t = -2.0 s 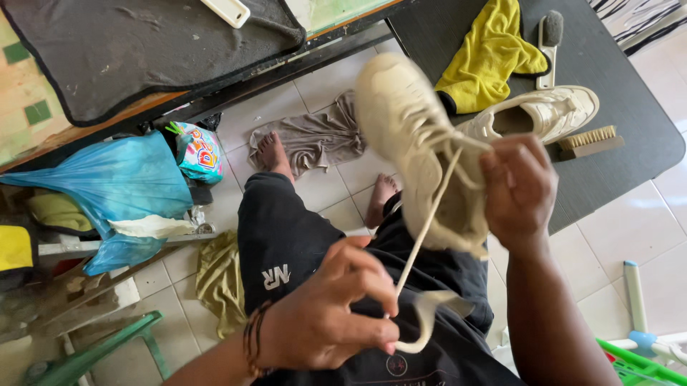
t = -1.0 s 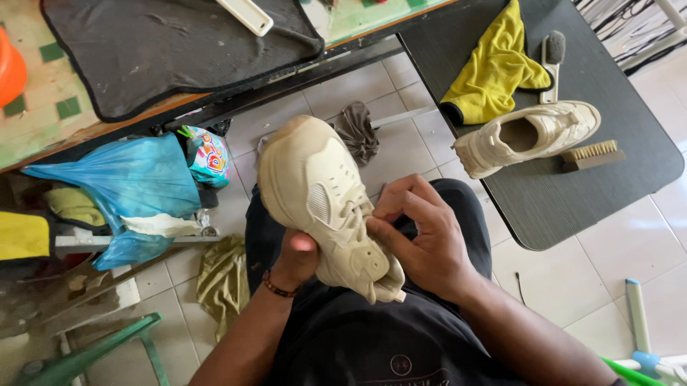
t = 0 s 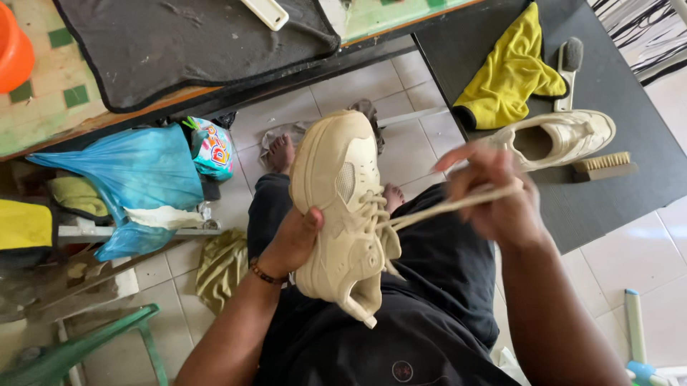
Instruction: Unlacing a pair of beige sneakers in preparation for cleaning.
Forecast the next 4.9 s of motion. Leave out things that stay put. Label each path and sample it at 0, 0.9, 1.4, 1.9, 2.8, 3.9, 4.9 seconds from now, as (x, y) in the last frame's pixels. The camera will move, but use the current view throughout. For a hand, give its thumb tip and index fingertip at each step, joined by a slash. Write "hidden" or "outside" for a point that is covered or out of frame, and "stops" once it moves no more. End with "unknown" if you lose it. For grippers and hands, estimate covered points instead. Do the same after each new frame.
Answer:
beige sneaker: (343, 212) (339, 223) (350, 183) (237, 171) (318, 207) (324, 236) (335, 205)
beige shoelace: (424, 213) (368, 209) (391, 221) (356, 199) (358, 215) (344, 226) (387, 243)
left hand: (313, 219)/(342, 188) (316, 213)/(348, 208) (348, 207)/(342, 159) (215, 212)/(225, 155) (305, 237)/(313, 192) (298, 223)/(333, 221) (333, 230)/(325, 161)
right hand: (480, 162)/(442, 182) (371, 227)/(370, 228) (410, 257)/(392, 222) (464, 352)/(424, 296) (362, 225)/(367, 223) (346, 238)/(352, 233) (401, 278)/(411, 268)

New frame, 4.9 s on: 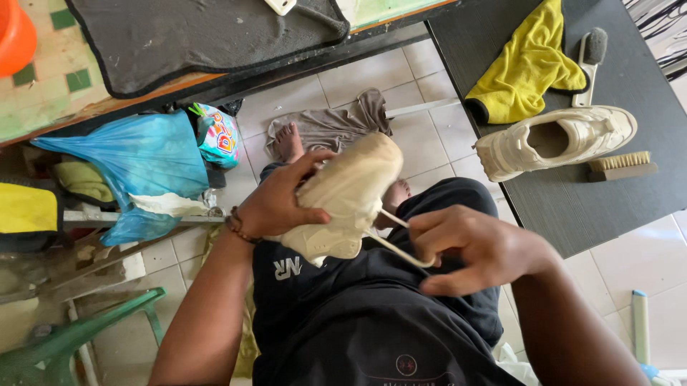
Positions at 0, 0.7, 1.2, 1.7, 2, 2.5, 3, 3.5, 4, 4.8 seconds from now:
beige sneaker: (343, 202) (339, 194) (297, 183) (344, 212) (351, 212) (347, 224) (336, 234) (311, 232) (335, 217) (337, 221)
beige shoelace: (395, 244) (382, 208) (341, 284) (380, 221) (396, 240) (457, 217) (447, 225) (417, 234) (374, 225) (356, 229)
left hand: (340, 227)/(335, 156) (335, 224)/(321, 164) (278, 205)/(282, 159) (329, 234)/(343, 179) (340, 245)/(340, 170) (320, 244)/(342, 185) (306, 248)/(342, 193) (286, 244)/(291, 154) (309, 230)/(346, 193) (319, 235)/(342, 176)
right hand: (408, 281)/(418, 272) (370, 239)/(394, 246) outside/(397, 335) (383, 224)/(393, 216) (415, 270)/(418, 260) (533, 166)/(557, 155) (523, 182)/(536, 152) (537, 237)/(513, 210) (376, 218)/(387, 208) unknown

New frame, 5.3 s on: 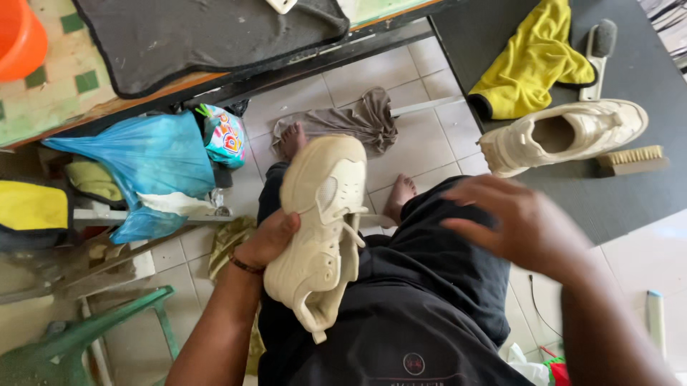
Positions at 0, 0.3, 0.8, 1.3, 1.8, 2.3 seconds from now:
beige sneaker: (320, 234) (339, 236) (324, 218) (271, 194) (462, 178) (623, 246)
beige shoelace: (352, 225) (376, 229) (403, 263) (425, 291) (444, 316) (505, 296)
left hand: (296, 221)/(327, 207) (329, 216)/(358, 204) (332, 204)/(337, 188) (276, 176)/(271, 175) (430, 153)/(463, 171) (472, 175)/(470, 160)
right hand: (454, 236)/(449, 202) (380, 220)/(377, 216) unknown

